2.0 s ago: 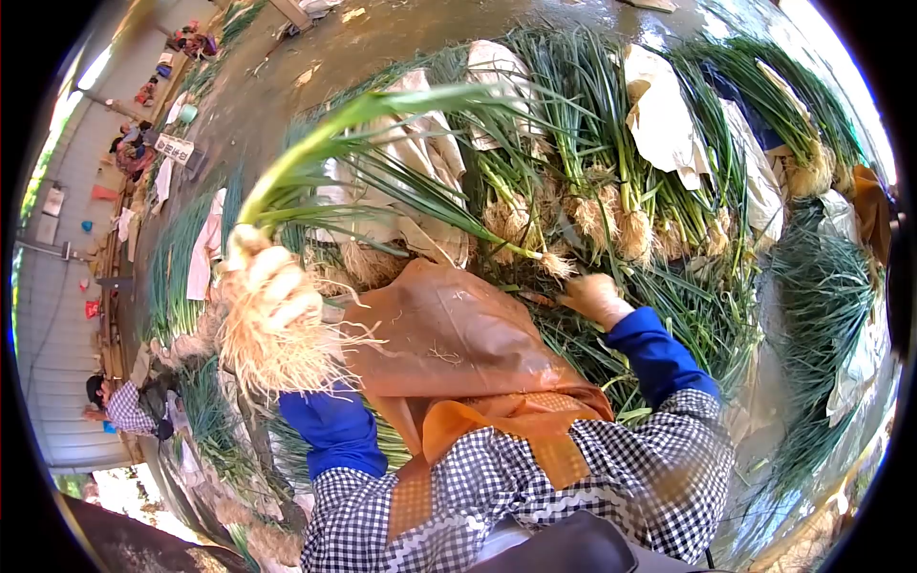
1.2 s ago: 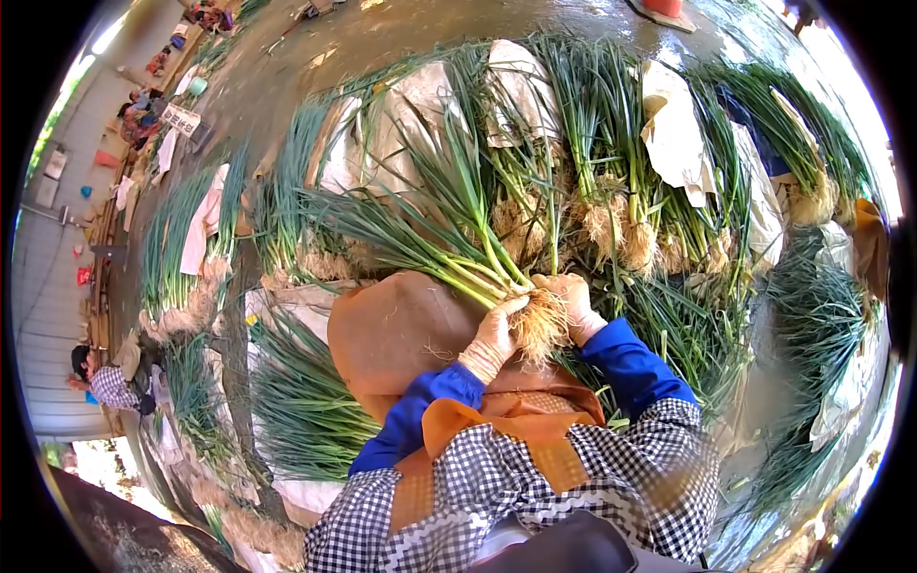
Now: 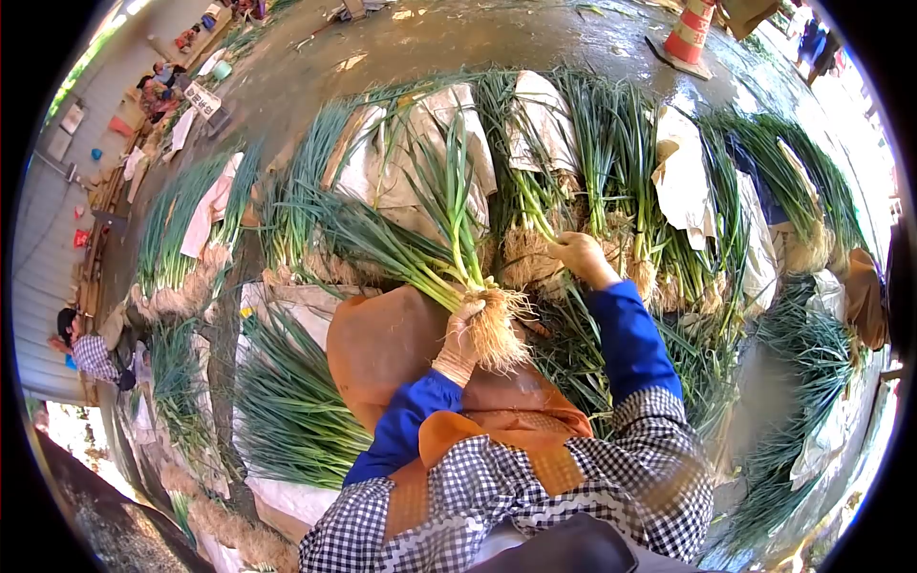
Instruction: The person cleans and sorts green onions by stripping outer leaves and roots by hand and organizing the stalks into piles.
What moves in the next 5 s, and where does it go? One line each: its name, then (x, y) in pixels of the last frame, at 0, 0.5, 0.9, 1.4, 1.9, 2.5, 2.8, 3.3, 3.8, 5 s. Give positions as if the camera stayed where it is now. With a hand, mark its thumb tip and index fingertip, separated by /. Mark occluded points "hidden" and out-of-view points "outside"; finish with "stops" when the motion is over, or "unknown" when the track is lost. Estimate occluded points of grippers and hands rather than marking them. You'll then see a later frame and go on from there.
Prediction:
bunch of green onions: (434, 261) (463, 279) (459, 281) (446, 272) (460, 277) (455, 274) (458, 269) (459, 271) (460, 277) (462, 282)
left hand: (479, 308)/(491, 290) (524, 325)/(530, 312) (522, 325)/(527, 314) (490, 325)/(503, 290) (528, 327)/(537, 314) (525, 323)/(528, 314) (521, 316)/(527, 305) (531, 319)/(531, 307) (522, 319)/(524, 308) (522, 323)/(527, 314)
right hand: (550, 247)/(557, 246) (544, 259)/(547, 276) (530, 276)/(533, 295) (538, 252)/(554, 254) (533, 275)/(537, 265) (517, 259)/(529, 263) (558, 295)/(562, 313) (511, 251)/(522, 249) (653, 328)/(655, 346) (595, 349)/(605, 349)

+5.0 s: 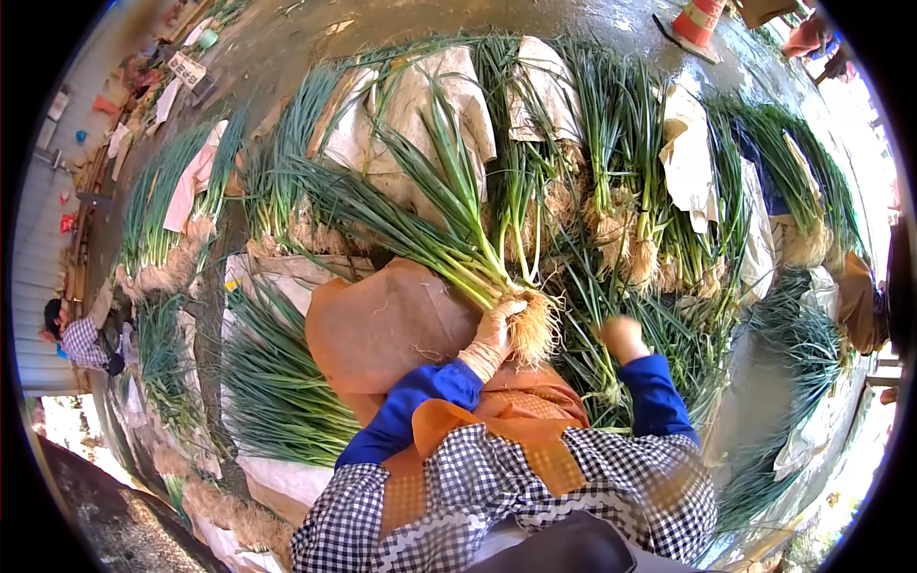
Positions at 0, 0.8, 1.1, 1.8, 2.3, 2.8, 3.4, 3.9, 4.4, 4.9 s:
bunch of green onions: (458, 255) (462, 253) (465, 254) (455, 248) (360, 211) (327, 210) (276, 204) (128, 348) (328, 414) (303, 391)
left hand: (521, 301)/(526, 291) (536, 308)/(538, 296) (531, 303)/(531, 292) (504, 295)/(515, 284) (349, 270)/(381, 241) (272, 280)/(316, 226) (148, 260)/(197, 178) (101, 409)/(97, 383) (370, 433)/(368, 428) (334, 394)/(333, 402)
right hand: (593, 328)/(603, 329) (542, 228)/(531, 242) (537, 245)/(554, 253) (526, 267)/(526, 250) (446, 258)/(441, 219) (578, 291)/(581, 282) (362, 230)/(361, 214) (537, 250)/(538, 249) (585, 288)/(591, 288) (591, 277)/(595, 270)

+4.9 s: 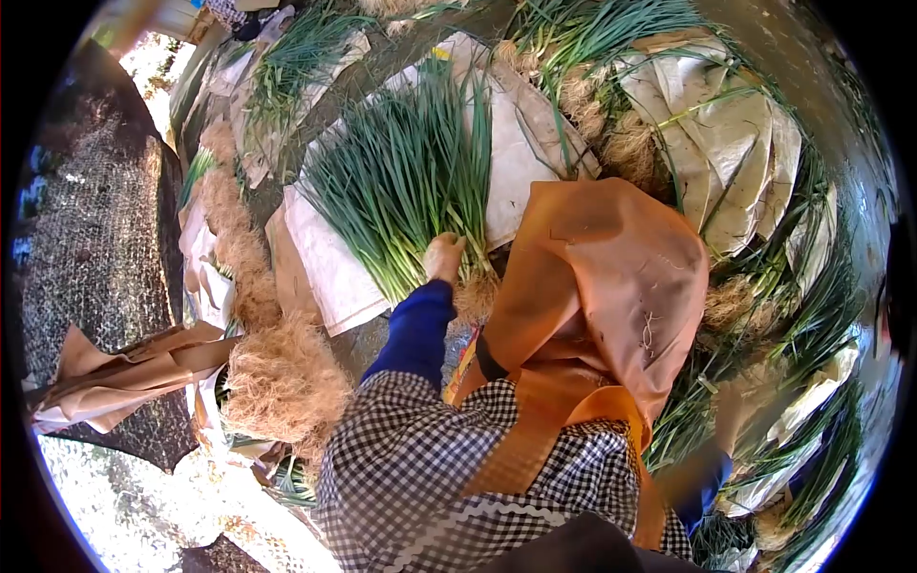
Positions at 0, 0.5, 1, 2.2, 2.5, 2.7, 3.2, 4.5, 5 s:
single thin green onion: hidden hidden (411, 286) (437, 187) (432, 143) hidden hidden hidden hidden
bunch of green onions: hidden hidden hidden hidden hidden (795, 368) (809, 356) (772, 343) (772, 350)
left hand: (465, 237)/(453, 239) (411, 207)/(423, 209) (393, 270)/(420, 285) (458, 181)/(485, 166) (477, 197)/(485, 178) (471, 241)/(474, 237) (753, 308)/(762, 280) (719, 364)/(718, 366) (712, 370)/(714, 361)
right hand: (721, 388)/(724, 386) (721, 394)/(719, 395) (682, 347)/(688, 318) (701, 426)/(695, 433) (691, 406)/(692, 401) (735, 403)/(735, 403) (786, 365)/(780, 370) (734, 361)/(722, 359) (763, 351)/(756, 364)

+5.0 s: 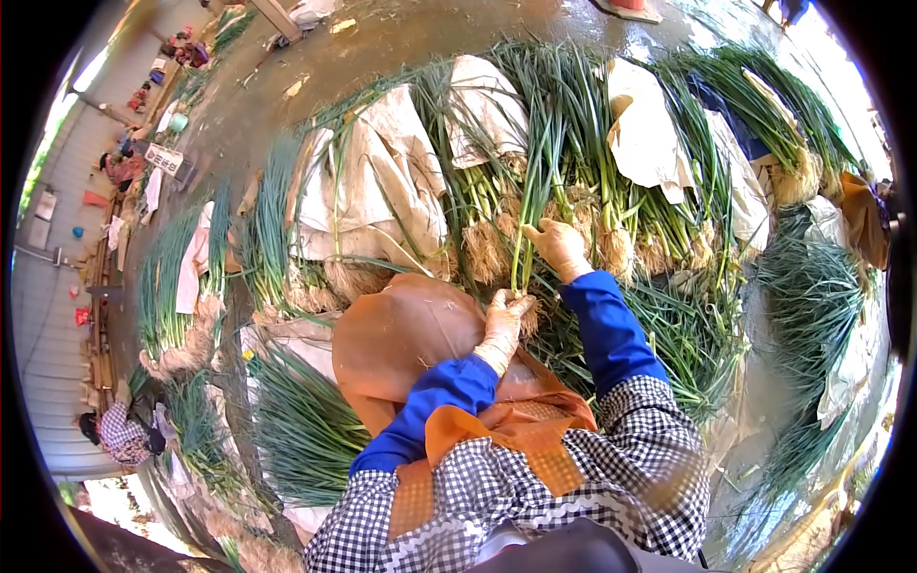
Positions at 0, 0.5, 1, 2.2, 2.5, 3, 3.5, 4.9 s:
bunch of green onions: (527, 222) (518, 229) (517, 228) (531, 235) (528, 230) (515, 241) (514, 251) (484, 246)
left hand: (528, 297)/(520, 292) (509, 287)/(518, 289) (514, 287)/(513, 286) (527, 299)/(536, 301) (526, 295)/(535, 288) (545, 302)/(541, 300) (531, 307)/(538, 307) (496, 297)/(504, 296)
right hand: (528, 232)/(546, 239) (584, 341)/(595, 343) (517, 269)/(522, 273) (533, 298)/(528, 293) (544, 235)/(555, 247) (537, 252)/(542, 255) (540, 260)/(537, 270) (506, 235)/(485, 249)

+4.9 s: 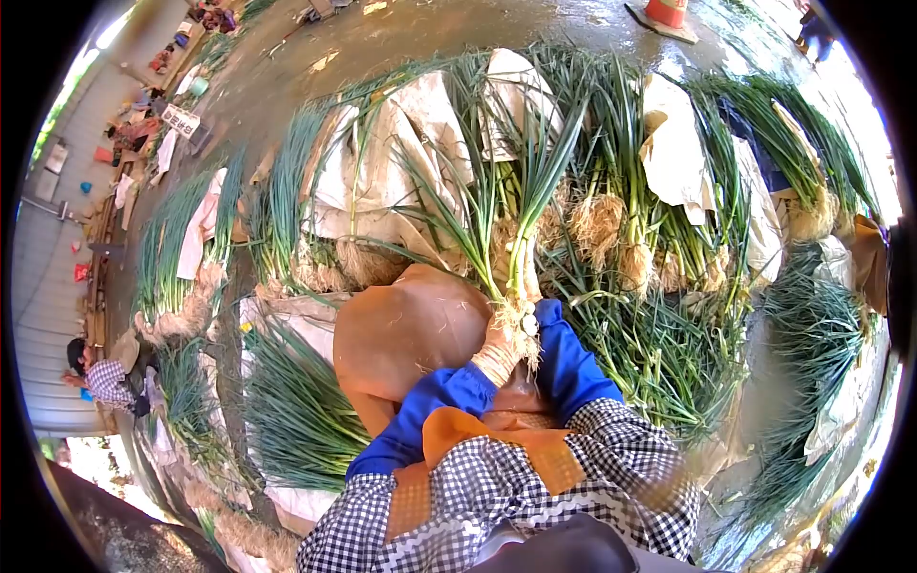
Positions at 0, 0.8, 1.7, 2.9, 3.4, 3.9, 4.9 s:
bunch of green onions: (509, 244) (524, 251) (515, 249) (518, 232) (546, 249) (544, 257) (538, 256)
small clump of green onions: hidden (634, 208) (634, 208) (640, 183) hidden hidden hidden
left hand: (515, 296)/(523, 297) (533, 304)/(530, 293) (533, 301)/(530, 287) (542, 295)/(544, 290) (561, 316)/(555, 304) (557, 312)/(550, 302) (547, 304)/(543, 298)
right hand: (531, 235)/(508, 247) (528, 282)/(548, 284) (567, 357)/(566, 363) (644, 229)/(652, 227) (558, 284)/(572, 291) (580, 309)/(586, 312) (592, 292)/(592, 309)

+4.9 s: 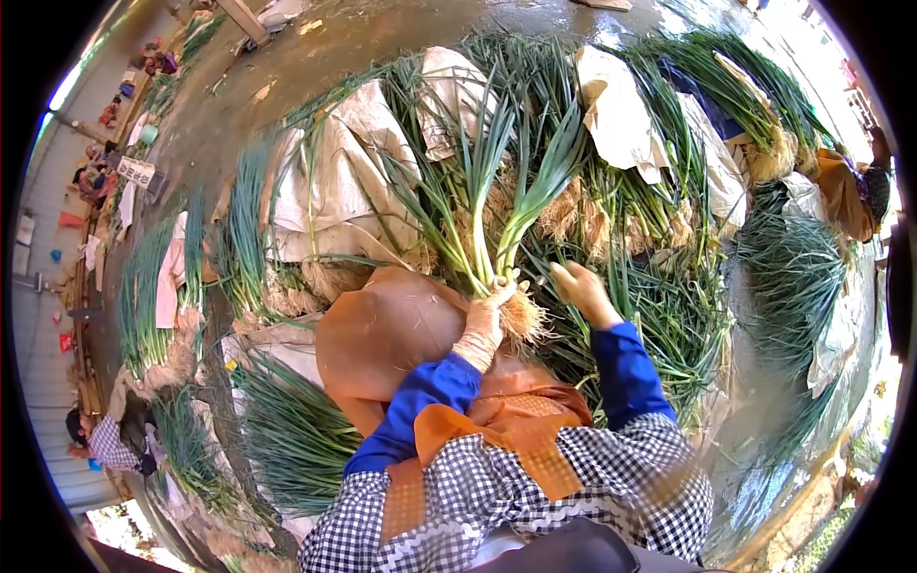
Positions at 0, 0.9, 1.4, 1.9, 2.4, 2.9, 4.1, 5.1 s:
bunch of green onions: (494, 241) (496, 236) (495, 233) (507, 243) (495, 233) (486, 234) (503, 247) (318, 152)
left hand: (512, 286)/(507, 281) (514, 289)/(502, 275) (510, 294)/(499, 273) (517, 290)/(508, 278) (501, 280)/(506, 274) (491, 286)/(504, 282) (528, 302)/(531, 297) (324, 215)/(337, 188)
right hand: (555, 267)/(559, 283) (544, 292)/(554, 306) (505, 272)/(515, 264) (510, 334)/(511, 326) (549, 265)/(536, 267) (503, 253)/(483, 255) (535, 231)/(532, 244) (548, 188)/(562, 181)

